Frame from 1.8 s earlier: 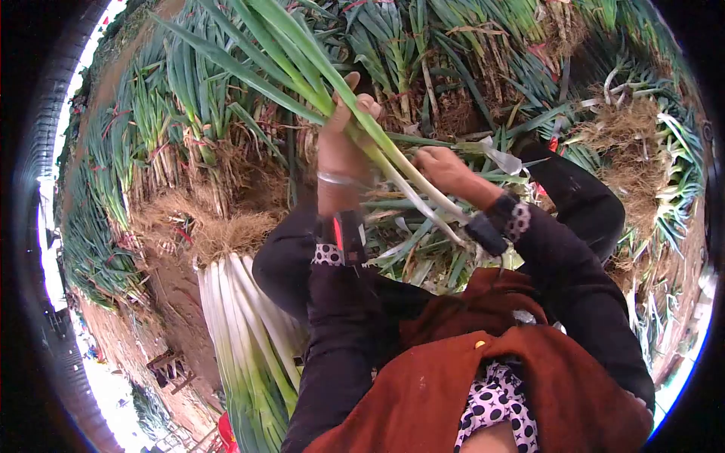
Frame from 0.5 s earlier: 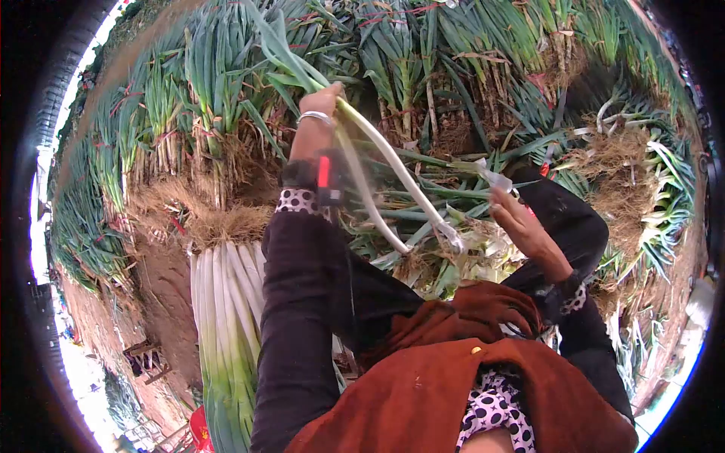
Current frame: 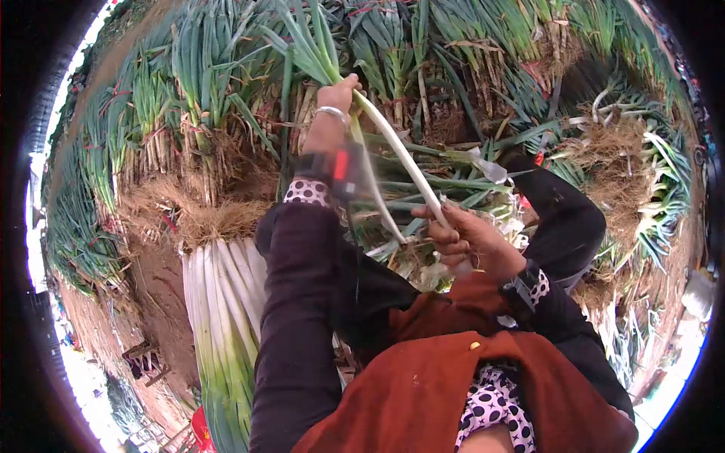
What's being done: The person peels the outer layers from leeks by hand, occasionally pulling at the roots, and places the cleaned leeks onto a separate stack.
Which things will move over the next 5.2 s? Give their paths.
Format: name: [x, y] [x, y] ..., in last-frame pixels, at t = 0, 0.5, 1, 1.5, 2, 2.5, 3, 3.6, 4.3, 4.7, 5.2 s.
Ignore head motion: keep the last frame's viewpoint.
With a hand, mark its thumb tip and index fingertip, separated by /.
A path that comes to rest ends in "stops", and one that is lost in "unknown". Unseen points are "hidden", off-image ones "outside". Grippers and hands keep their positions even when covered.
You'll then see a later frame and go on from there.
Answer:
pair of thin leeks: [362, 116] [374, 122] [353, 105] [406, 148] [682, 234] [663, 377] hidden hidden hidden hidden hidden
leek with green leaves: [420, 70] [420, 70] [420, 70] hidden hidden hidden hidden [424, 58] [431, 119] [452, 144] [440, 113]
left hand: [354, 73]/[357, 84] [353, 79]/[354, 86] [325, 66]/[337, 78] [361, 115]/[368, 117] unknown
right hand: [448, 203]/[417, 212] [505, 227]/[490, 250] [551, 247]/[548, 232] [485, 259]/[482, 242] [602, 308]/[605, 296] [660, 346]/[655, 344] [632, 180]/[625, 172] [428, 104]/[431, 106] [465, 222]/[458, 218] [477, 249]/[461, 243] [436, 119]/[431, 128]

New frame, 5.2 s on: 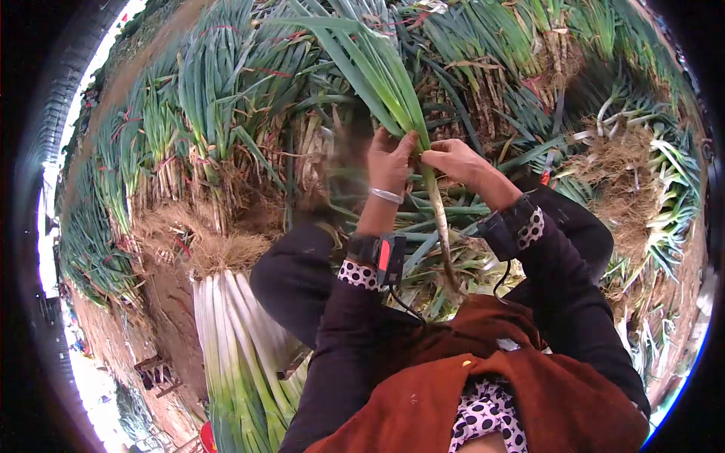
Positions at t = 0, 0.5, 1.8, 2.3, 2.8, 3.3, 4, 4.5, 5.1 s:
leek with green leaves: [425, 153] [389, 149] [371, 162] [353, 169] [358, 167] [367, 152] [364, 155] [371, 154] [358, 150]
left hand: [413, 134]/[403, 122] [382, 142]/[376, 135] [349, 149]/[358, 133] [315, 141]/[325, 136] [329, 131]/[338, 132] [336, 110]/[344, 105] [338, 108]/[337, 110] [348, 109]/[349, 111] [322, 109]/[333, 107]
right hand: [424, 157]/[422, 164] [444, 195]/[446, 197] [413, 181]/[416, 190] [425, 211]/[415, 214] [513, 305]/[510, 312] [411, 228]/[408, 225] [411, 220]/[418, 217] [419, 217]/[421, 215] [475, 230]/[477, 231]

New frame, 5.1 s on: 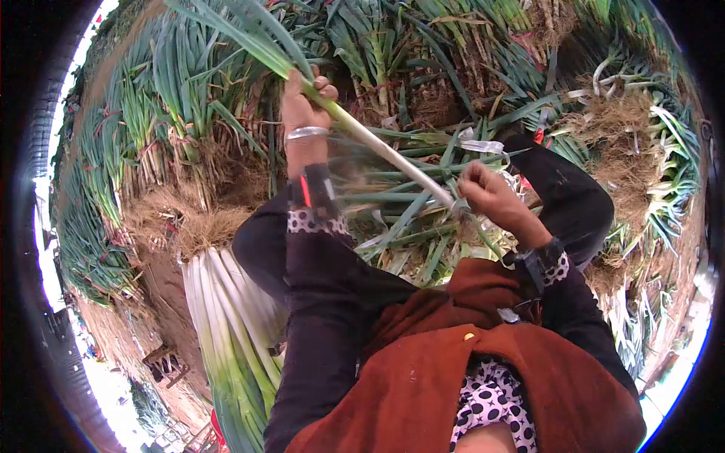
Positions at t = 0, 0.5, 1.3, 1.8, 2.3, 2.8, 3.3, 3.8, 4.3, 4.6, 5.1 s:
leek with green leaves: [331, 108] [341, 86] [687, 137] hidden hidden hidden hidden hidden hidden hidden hidden
leek with green leaves: hidden hidden hidden [466, 45] [419, 81] [419, 147] [412, 138] [404, 126] [376, 102] [311, 86] [264, 85]
left hand: [289, 70]/[301, 66] [298, 50]/[315, 49] [526, 86]/[525, 77] [387, 109]/[394, 110] [396, 130]/[402, 135] [426, 192]/[429, 188] [415, 191]/[420, 186] [414, 185]/[431, 183] [359, 75]/[370, 73] [280, 59]/[285, 50] [235, 67]/[239, 61]
right hand: [463, 187]/[466, 188] [456, 230]/[457, 216] [659, 127]/[655, 130] [475, 76]/[483, 81] [417, 148]/[432, 141] [426, 120]/[421, 128] [410, 129]/[405, 129] [408, 126]/[401, 138] [399, 113]/[396, 111] [404, 147]/[406, 132] [353, 147]/[362, 91]

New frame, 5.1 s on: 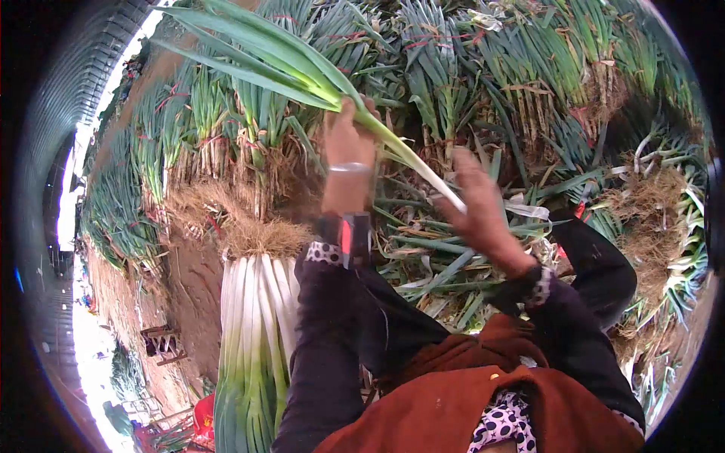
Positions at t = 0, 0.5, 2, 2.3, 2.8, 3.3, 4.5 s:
leek with green leaves: [368, 122] [396, 148] [506, 122] hidden hidden hidden hidden
leek with green leaves: hidden hidden hidden hidden hidden [535, 98] [481, 153]
left hand: [346, 97]/[349, 92] [353, 103]/[380, 91] [527, 90]/[518, 82] [636, 187]/[637, 164] [467, 127]/[472, 135] [452, 151]/[458, 153] [478, 213]/[485, 205]
right hand: [441, 199]/[458, 152] [418, 175]/[407, 195] [484, 279]/[484, 270] [655, 215]/[659, 206] [567, 145]/[565, 146] [530, 131]/[542, 133] [494, 146]/[483, 146]

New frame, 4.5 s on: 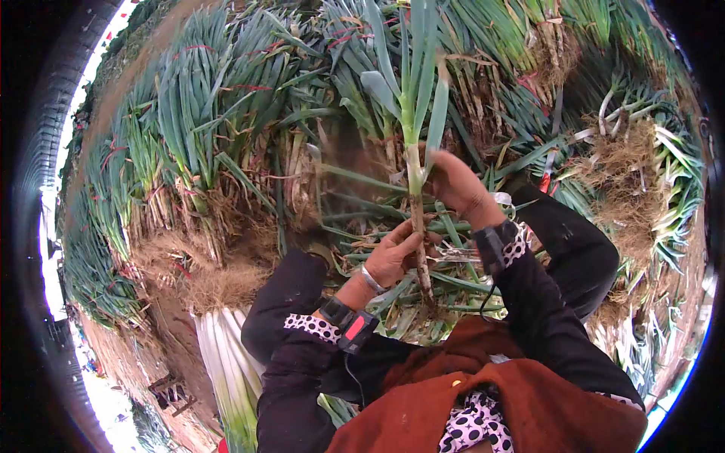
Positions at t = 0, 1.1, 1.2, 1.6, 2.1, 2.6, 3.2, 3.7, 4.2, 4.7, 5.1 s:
leek with green leaves: [413, 164] [333, 171] [339, 168] [372, 182] [356, 187] [319, 193] [328, 179] [660, 74] [675, 145] hidden hidden
leek with green leaves: hidden hidden hidden hidden hidden hidden hidden hidden hidden [470, 82] [444, 86]
left hand: [419, 235]/[428, 222] [315, 146]/[323, 137] [320, 147]/[329, 137] [349, 162]/[353, 149] [326, 156]/[335, 148] [298, 160]/[297, 155] [306, 152]/[309, 146] [658, 200]/[659, 157] [463, 163]/[462, 160] [390, 174]/[399, 175] [390, 175]/[394, 175]
right hand: [427, 153]/[414, 154] [464, 245]/[465, 225] [438, 225]/[441, 200] [385, 199]/[385, 194] [396, 185]/[390, 193] [468, 314]/[470, 320] [488, 320]/[485, 286] [613, 239]/[605, 224] [640, 157]/[636, 153] [477, 117]/[484, 118] [437, 128]/[445, 130]

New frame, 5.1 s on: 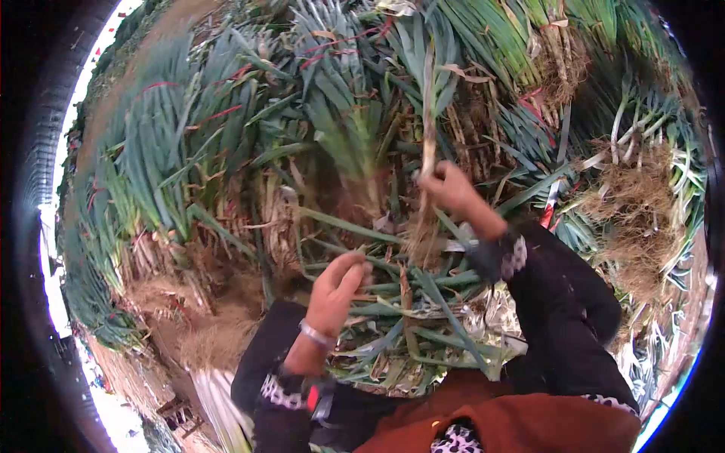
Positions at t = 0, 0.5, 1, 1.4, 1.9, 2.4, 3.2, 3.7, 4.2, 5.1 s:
leek with green leaves: [429, 125] [402, 254] [388, 266] [384, 291] [355, 276] [365, 296] [343, 316] [306, 308] [282, 304] [331, 304]
left hand: [358, 267]/[365, 259] [402, 327]/[407, 332] [386, 339]/[408, 346] [352, 276]/[377, 264] [331, 245]/[338, 238] [318, 269]/[345, 249] [319, 304]/[306, 272] [286, 265]/[264, 245] [237, 249]/[236, 238] [279, 214]/[299, 207]
right hand: [420, 183]/[432, 179] [410, 252]/[408, 262] [406, 240]/[383, 251] [378, 278]/[372, 275] [389, 352]/[390, 331] [383, 322]/[399, 295] [366, 342]/[375, 301] [333, 351]/[343, 339] [366, 372]/[376, 366] [438, 423]/[434, 404]

